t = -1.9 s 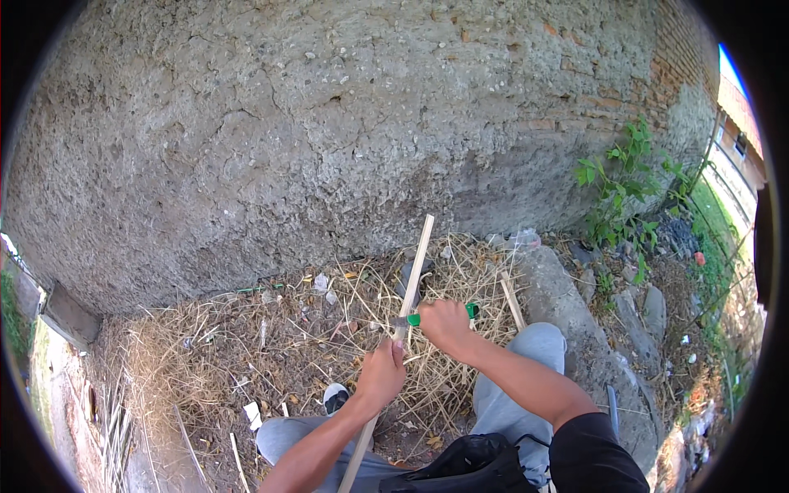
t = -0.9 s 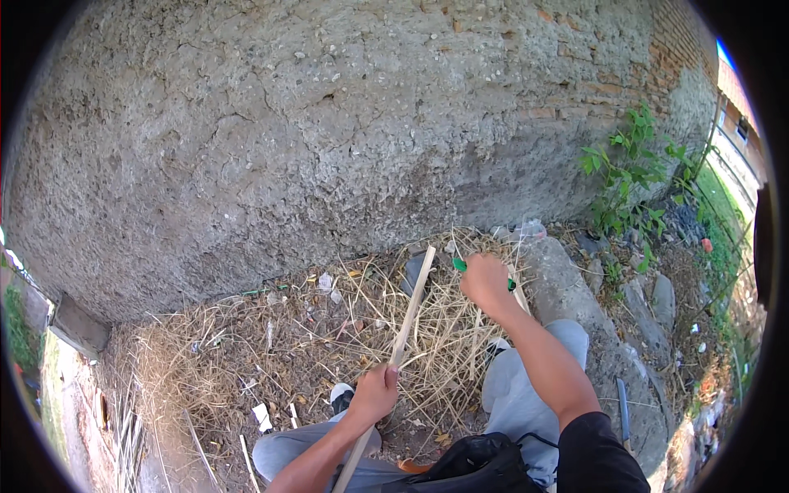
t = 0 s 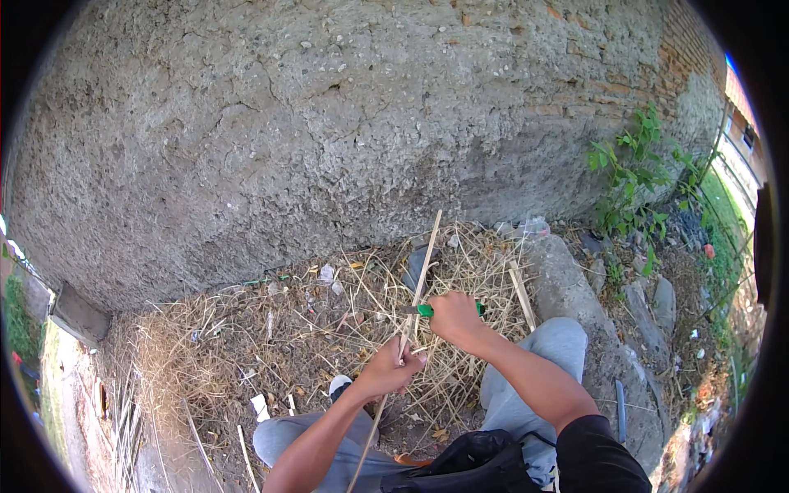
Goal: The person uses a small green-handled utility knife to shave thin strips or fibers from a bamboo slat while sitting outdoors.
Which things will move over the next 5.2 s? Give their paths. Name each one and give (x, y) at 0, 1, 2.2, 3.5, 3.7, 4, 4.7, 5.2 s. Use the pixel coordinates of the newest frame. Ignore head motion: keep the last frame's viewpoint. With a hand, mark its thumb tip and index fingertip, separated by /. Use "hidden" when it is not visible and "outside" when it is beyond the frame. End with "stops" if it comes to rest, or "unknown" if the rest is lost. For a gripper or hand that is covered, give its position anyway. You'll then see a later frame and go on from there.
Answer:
long pale bamboo slat: (402, 346) (398, 350) (375, 345) (378, 334) (381, 335) (385, 337) (389, 329) (388, 330)
green-handled utility knife: (444, 309) (442, 300) (450, 277) (504, 242) (495, 245) (496, 245) (469, 254) (449, 291)
left hand: (424, 356)/(410, 357) (402, 369)/(391, 364) (389, 368)/(377, 366) (399, 349)/(381, 343) (402, 351)/(384, 346) (407, 352)/(390, 348) (395, 320)/(397, 334) (391, 317)/(401, 335)
right hand: (438, 316)/(434, 313) (432, 299)/(436, 302) (436, 289)/(449, 291) (479, 240)/(481, 239) (471, 245)/(472, 244) (471, 244)/(472, 243) (460, 257)/(456, 254) (438, 275)/(420, 279)

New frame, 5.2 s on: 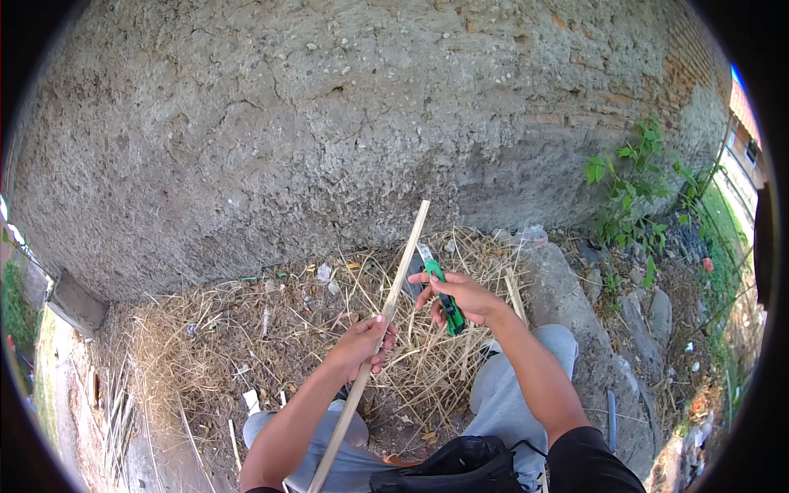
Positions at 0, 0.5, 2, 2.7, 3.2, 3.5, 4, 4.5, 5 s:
long pale bamboo slat: (381, 329) (379, 331) (381, 327) (373, 316) (373, 316) (376, 316) (381, 320) (393, 339) (381, 361)
green-handled utility knife: (443, 293) (441, 300) (442, 259) (404, 309) (426, 273) (416, 293) (410, 305) (439, 282) (497, 238)
left hand: (384, 317)/(393, 335) (382, 317)/(393, 335) (384, 319)/(393, 334) (375, 299)/(382, 307) (374, 302)/(382, 306) (374, 307)/(386, 318) (377, 311)/(387, 329) (390, 342)/(395, 362) (375, 363)/(379, 382)
right hand: (432, 278)/(415, 280) (428, 283)/(407, 291) (443, 265)/(440, 273) (403, 316)/(408, 326) (430, 281)/(425, 288) (420, 298)/(422, 288) (408, 309)/(410, 295) (434, 282)/(438, 270) (491, 238)/(496, 243)

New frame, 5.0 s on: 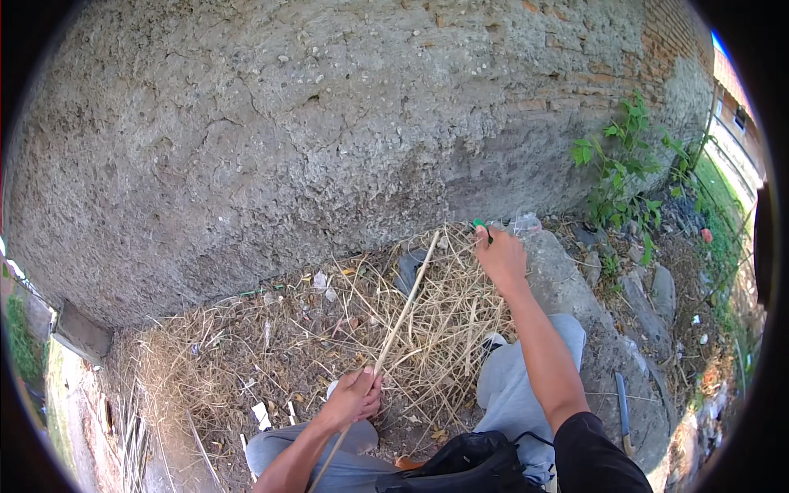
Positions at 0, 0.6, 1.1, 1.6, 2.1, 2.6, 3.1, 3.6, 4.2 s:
long pale bamboo slat: (378, 366) (376, 329) (381, 330) (387, 356) (383, 338) (384, 341) (401, 359) (382, 341) (377, 370)
green-handled utility knife: (486, 234) (409, 306) (409, 311) (438, 276) (419, 299) (416, 324) (458, 259) (420, 325) (486, 242)
left hand: (372, 369)/(378, 387) (370, 324)/(382, 341) (376, 327)/(385, 348) (381, 357)/(387, 377) (379, 343)/(387, 363) (378, 338)/(385, 358) (391, 358)/(396, 379) (375, 346)/(383, 366) (373, 374)/(378, 395)
right hand: (479, 235)/(485, 239) (408, 310)/(407, 298) (408, 314)/(409, 302) (435, 278)/(438, 268) (418, 302)/(420, 290) (415, 328)/(415, 314) (444, 264)/(448, 260) (416, 329)/(416, 315) (483, 243)/(485, 247)

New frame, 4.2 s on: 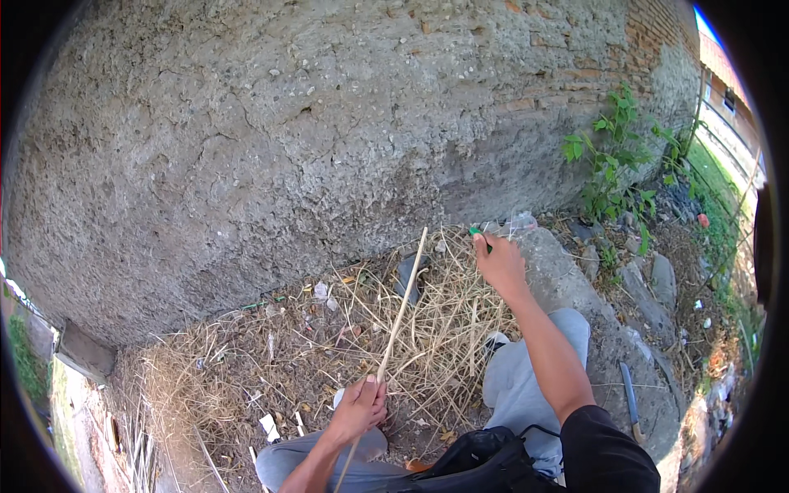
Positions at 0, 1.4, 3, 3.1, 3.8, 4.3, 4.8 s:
long pale bamboo slat: (381, 372) (384, 342) (393, 374) (393, 379) (381, 342) stops
green-handled utility knife: (482, 240) (414, 316) (448, 274) (475, 248) (445, 290) stops
left hand: (377, 376)/(383, 397) (380, 346)/(389, 362) (387, 377)/(393, 394) (384, 382)/(390, 400) (375, 338)/(386, 353) (379, 340)/(388, 354) (383, 341)/(390, 353)
right hand: (479, 242)/(482, 246) (417, 311)/(421, 298) (444, 271)/(449, 271) (467, 250)/(473, 256) (444, 264)/(431, 285) (444, 267)/(439, 290) (441, 275)/(429, 276)

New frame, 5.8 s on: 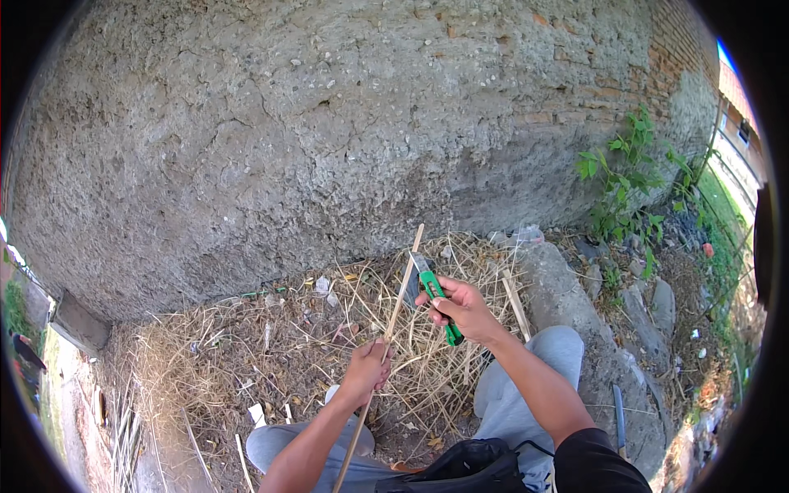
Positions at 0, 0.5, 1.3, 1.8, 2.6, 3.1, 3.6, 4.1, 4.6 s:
green-handled utility knife: (439, 302) (440, 305) (449, 300) (436, 306) (435, 275) (439, 278) (429, 313) (425, 327) (416, 336)
right hand: (435, 302)/(422, 281) (434, 309)/(419, 282) (443, 287)/(433, 279) (431, 319)/(423, 277) (438, 293)/(427, 276) (440, 289)/(436, 271) (424, 312)/(424, 306) (409, 333)/(407, 319) (408, 339)/(412, 333)

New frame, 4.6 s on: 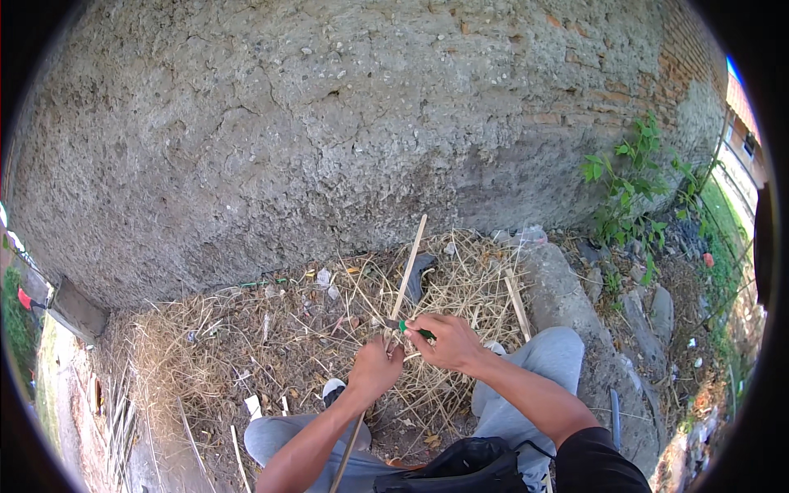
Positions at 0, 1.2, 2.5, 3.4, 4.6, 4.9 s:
long pale bamboo slat: (387, 338) (385, 348) (368, 348) (384, 363) (378, 347) (382, 355)
green-handled utility knife: (419, 332) (428, 311) (418, 319) (431, 292) (409, 334) (424, 313)
left hand: (398, 349)/(388, 349) (389, 364)/(382, 364) (383, 363)/(370, 368) (396, 390)/(381, 387) (382, 362)/(373, 365) (384, 378)/(376, 375)
right hand: (411, 335)/(415, 329) (420, 302)/(428, 300) (410, 315)/(420, 317) (425, 288)/(430, 286) (402, 338)/(410, 335) (421, 305)/(430, 305)

